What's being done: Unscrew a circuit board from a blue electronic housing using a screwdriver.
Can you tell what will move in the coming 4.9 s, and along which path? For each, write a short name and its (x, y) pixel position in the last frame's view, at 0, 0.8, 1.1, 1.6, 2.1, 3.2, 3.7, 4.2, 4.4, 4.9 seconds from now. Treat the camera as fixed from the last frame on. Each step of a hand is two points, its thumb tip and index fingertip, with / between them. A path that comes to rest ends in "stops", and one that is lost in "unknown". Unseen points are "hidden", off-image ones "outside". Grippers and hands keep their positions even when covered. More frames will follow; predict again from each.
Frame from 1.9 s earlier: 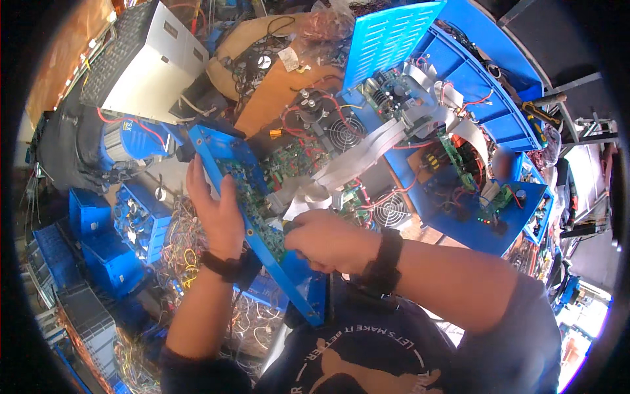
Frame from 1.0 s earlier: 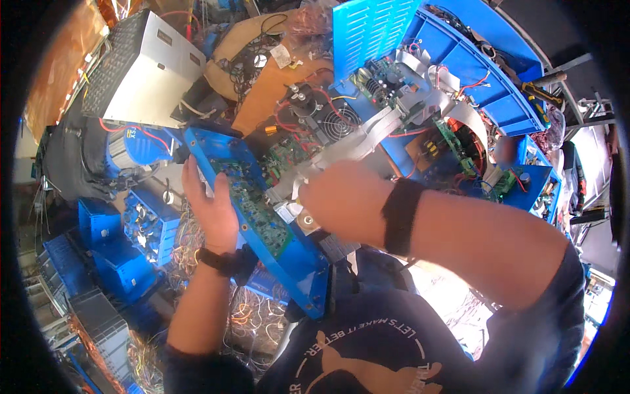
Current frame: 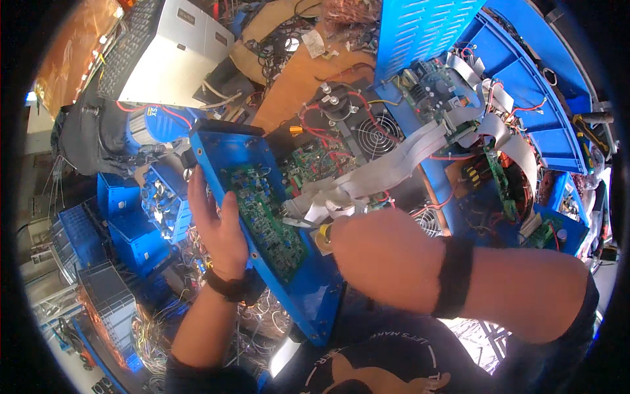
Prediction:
green and yellow screwdriver: (324, 231) (315, 245) (326, 217) (322, 189) (324, 185) (294, 198) (308, 197) (321, 197) (311, 192) hidden
right hand: (351, 258)/(353, 248) (323, 270)/(332, 252) (352, 245)/(356, 242) (350, 194)/(355, 190) (348, 184)/(354, 171) (327, 206)/(330, 196) (290, 252)/(294, 238) (335, 194)/(338, 191) (319, 177)/(318, 172) (276, 267)/(285, 262)

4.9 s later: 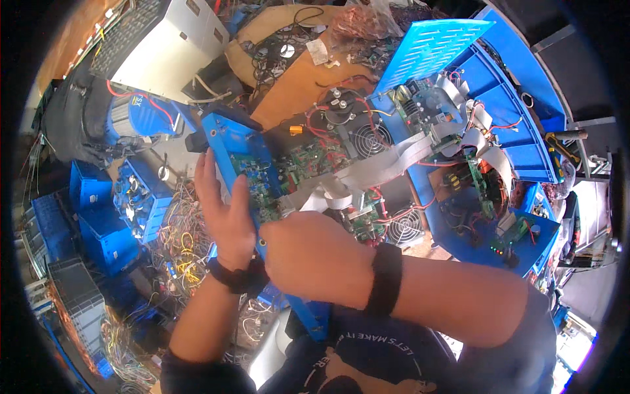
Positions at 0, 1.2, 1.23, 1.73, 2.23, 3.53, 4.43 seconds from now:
green and yellow screwdriver: hidden (288, 243) (287, 243) (288, 212) (291, 184) (279, 152) (261, 146)
left hand: (243, 182)/(215, 151) (235, 176)/(211, 148) (235, 177)/(212, 148) (230, 181)/(204, 152) (233, 175)/(209, 145) (226, 177)/(200, 151) (237, 179)/(209, 150)
right hand: (282, 257)/(289, 252) (277, 280)/(282, 261) (276, 281)/(283, 263) (288, 218)/(305, 218) (283, 209)/(293, 187) (264, 115)/(282, 114) (234, 112)/(245, 114)

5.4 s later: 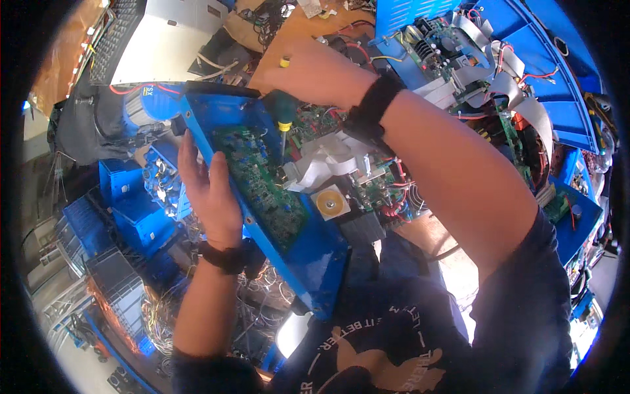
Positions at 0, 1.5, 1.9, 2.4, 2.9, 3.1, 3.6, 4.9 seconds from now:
green and yellow screwdriver: (285, 123) (290, 149) (275, 212) (267, 187) (329, 175) (335, 172) (286, 227) (341, 245)
left hand: (216, 154)/(190, 131) (227, 150)/(195, 129) (224, 147)/(199, 126) (227, 145)/(200, 123) (222, 149)/(195, 126) (228, 150)/(200, 128) (230, 149)/(200, 126) (215, 143)/(194, 122)
right hand: (271, 78)/(277, 75) (264, 162)/(284, 135) (274, 256)/(278, 244) (282, 220)/(290, 203) (347, 174)/(353, 157) (356, 171)/(360, 162) (290, 267)/(287, 255) (357, 277)/(362, 240)

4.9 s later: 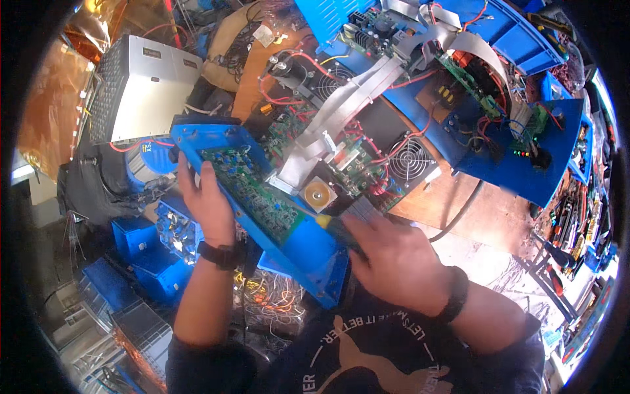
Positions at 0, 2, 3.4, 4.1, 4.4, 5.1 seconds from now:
green and yellow screwdriver: (329, 224) (321, 229) (304, 194) (303, 173) (357, 210) (511, 255)
left hand: (205, 163)/(187, 151) (199, 159)/(181, 149) (197, 164)/(182, 150) (208, 162)/(186, 153) (206, 161)/(184, 150) (190, 147)/(178, 139)
right hand: (353, 254)/(347, 214) (334, 255)/(337, 232) (326, 214)/(327, 203) (335, 172)/(324, 162) (387, 232)/(386, 199) (515, 269)/(516, 254)

